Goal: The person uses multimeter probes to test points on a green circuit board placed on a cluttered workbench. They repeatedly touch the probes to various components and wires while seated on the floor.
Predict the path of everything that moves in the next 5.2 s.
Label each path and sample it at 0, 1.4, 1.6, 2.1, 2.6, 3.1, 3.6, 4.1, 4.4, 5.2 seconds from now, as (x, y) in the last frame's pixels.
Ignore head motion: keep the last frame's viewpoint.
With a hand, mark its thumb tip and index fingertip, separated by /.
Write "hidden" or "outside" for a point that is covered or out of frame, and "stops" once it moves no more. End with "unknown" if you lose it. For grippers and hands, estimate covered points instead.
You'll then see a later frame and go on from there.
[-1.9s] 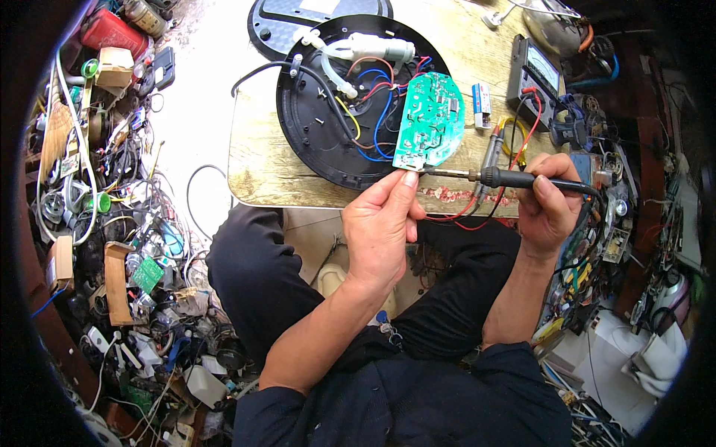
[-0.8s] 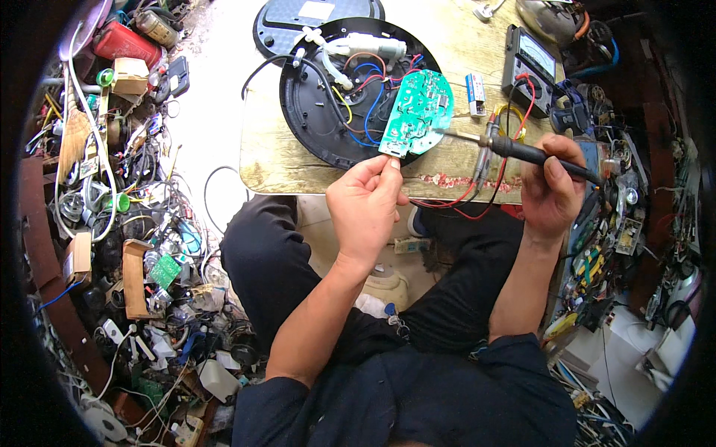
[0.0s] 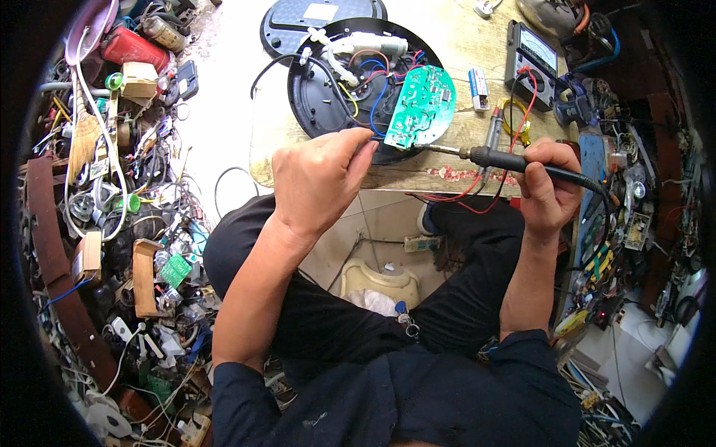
black soldering iron: (496, 159) (481, 161) (484, 159) (484, 157) (484, 156) (486, 154) (490, 160) stops
left hand: (371, 145)/(367, 136) (376, 150)/(370, 148) (376, 150)/(371, 149) stops
right hand: (528, 167)/(529, 155) (509, 168)/(514, 157) (513, 165)/(517, 157) (513, 161)/(517, 154) (514, 161)/(517, 154) (517, 153)/(518, 149) (519, 164)/(525, 158) (513, 164)/(518, 159) stops

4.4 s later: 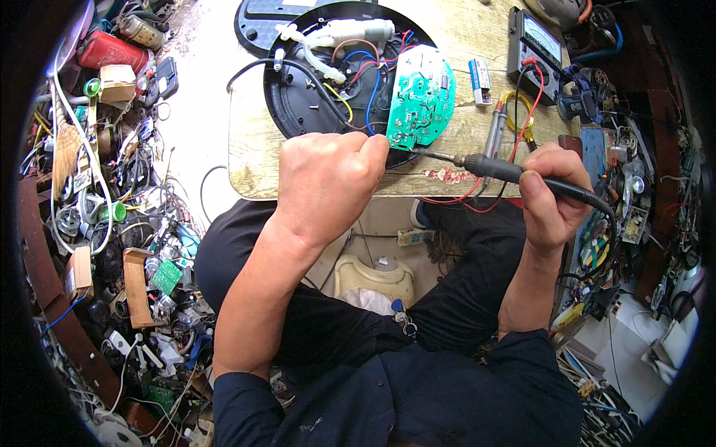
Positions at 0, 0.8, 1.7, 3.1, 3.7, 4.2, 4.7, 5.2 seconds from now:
black soldering iron: (491, 168) (492, 166) (498, 177) (545, 157) (621, 266) (598, 336) (599, 305) (601, 293)
green circuit board: (422, 96) (421, 96) (423, 94) (426, 98) (443, 107) (423, 100) stops
left hand: (373, 153)/(370, 156) (375, 153)/(372, 157) (379, 152)/(372, 159) (376, 145)/(372, 146) (359, 129)/(356, 123) (334, 116)/(334, 107) (274, 159)/(269, 148) (236, 171)/(234, 159)
right hand: (521, 175)/(528, 168) (523, 176)/(529, 166) (525, 192)/(537, 179) (579, 184)/(584, 173) (622, 305)/(624, 290) (588, 353)/(589, 346) (591, 321)/(592, 315) (593, 311)/(593, 305)

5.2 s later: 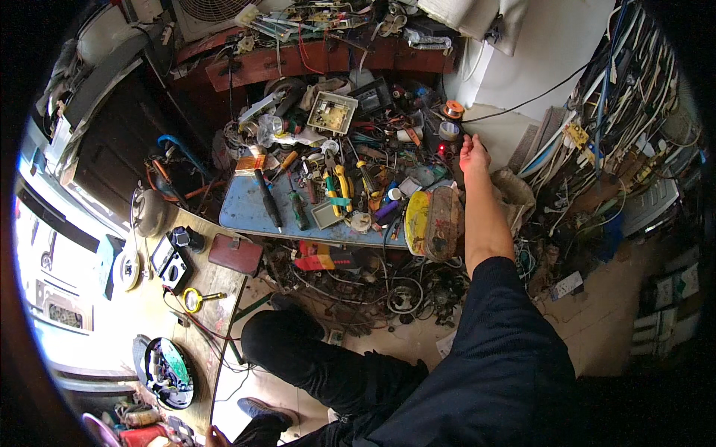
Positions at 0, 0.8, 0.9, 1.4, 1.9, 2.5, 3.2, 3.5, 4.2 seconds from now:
grey multimeter probe with red tip: (202, 331) (202, 331) (202, 331) (195, 320) (198, 379) (194, 422) (183, 413) stops
grey multimeter probe with black tip: (209, 337) (209, 337) (209, 337) (199, 316) (201, 376) (204, 385) (213, 370) stops
left hand: (216, 432)/(211, 429) (236, 423)/(233, 423) (241, 413)/(237, 414) (248, 386)/(244, 390) (218, 392)/(204, 388) (195, 407)/(187, 406) (183, 402)/(182, 397) stops
right hand: (474, 132)/(468, 133) (463, 141)/(454, 148) (408, 164)/(403, 169) (211, 333)/(200, 319) (217, 383)/(208, 379) (214, 391)/(194, 378) (208, 375)/(203, 365) stops

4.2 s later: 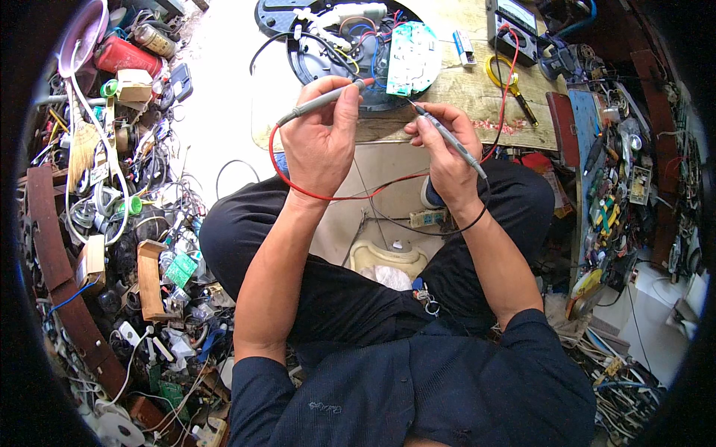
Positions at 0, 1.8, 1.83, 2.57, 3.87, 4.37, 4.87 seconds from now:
grey multimeter probe with red tip: (327, 98) (344, 71) (345, 71) (347, 81) (365, 132) (371, 138) (375, 140)
grey multimeter probe with black tip: (451, 139) (458, 126) (458, 126) (464, 122) (463, 120) (466, 118) (461, 123)
left hand: (353, 91)/(352, 83) (363, 62)/(372, 63) (363, 62)/(372, 63) (364, 76)/(372, 69) (386, 122)/(386, 97) stops
right hand: (421, 122)/(422, 107) (423, 107)/(421, 93) (424, 106)/(422, 93) (426, 101)/(424, 91) (425, 100)/(424, 91) (427, 98)/(425, 91) (419, 103)/(418, 94)

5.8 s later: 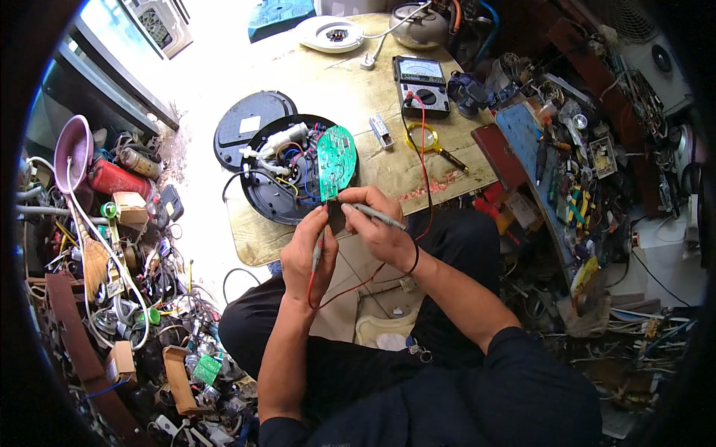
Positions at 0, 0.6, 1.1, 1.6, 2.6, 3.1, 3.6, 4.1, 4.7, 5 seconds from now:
grey multimeter probe with black tip: (375, 215) (373, 217) (371, 217) (371, 217) (391, 221) (377, 225) (365, 240) (361, 246) (357, 250) (355, 247)
right hand: (346, 208)/(345, 201) (345, 211)/(344, 201) (346, 211)/(345, 201) (344, 211)/(342, 199) (365, 217)/(362, 204) (357, 220)/(354, 204) (353, 228)/(348, 210) (351, 234)/(345, 212) stops

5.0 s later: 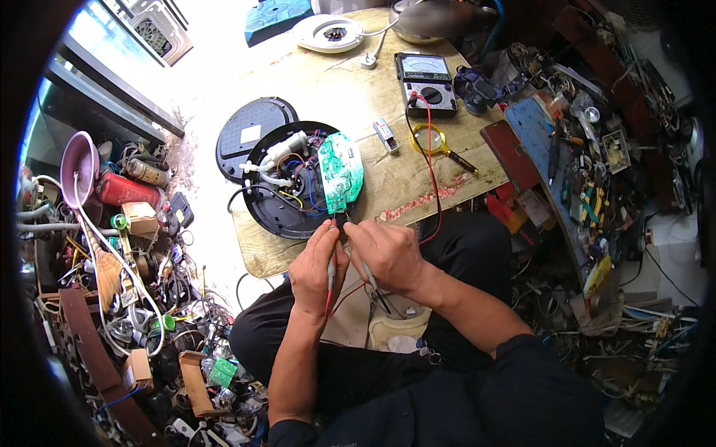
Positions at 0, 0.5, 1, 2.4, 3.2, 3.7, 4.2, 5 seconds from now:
grey multimeter probe with red tip: (332, 260) (332, 259) (337, 260) (412, 224) (407, 232) (411, 231) (406, 240) (404, 240)
grey multimeter probe with black tip: (362, 259) (367, 260) (389, 251) (313, 318) (307, 328) (306, 326) (301, 330) (299, 329)
left hand: (336, 244)/(333, 227) (335, 243)/(333, 227) (340, 245)/(339, 230) (413, 257)/(407, 243) (414, 256)/(399, 250) (418, 255)/(406, 247) (409, 260)/(409, 247) (408, 262)/(408, 250)
right hand: (354, 245)/(350, 227) (359, 243)/(354, 224) (371, 240)/(365, 226) (328, 325)/(312, 316) (326, 333)/(316, 325) (326, 330)/(316, 325) (321, 334)/(315, 326) (321, 334)/(317, 325)

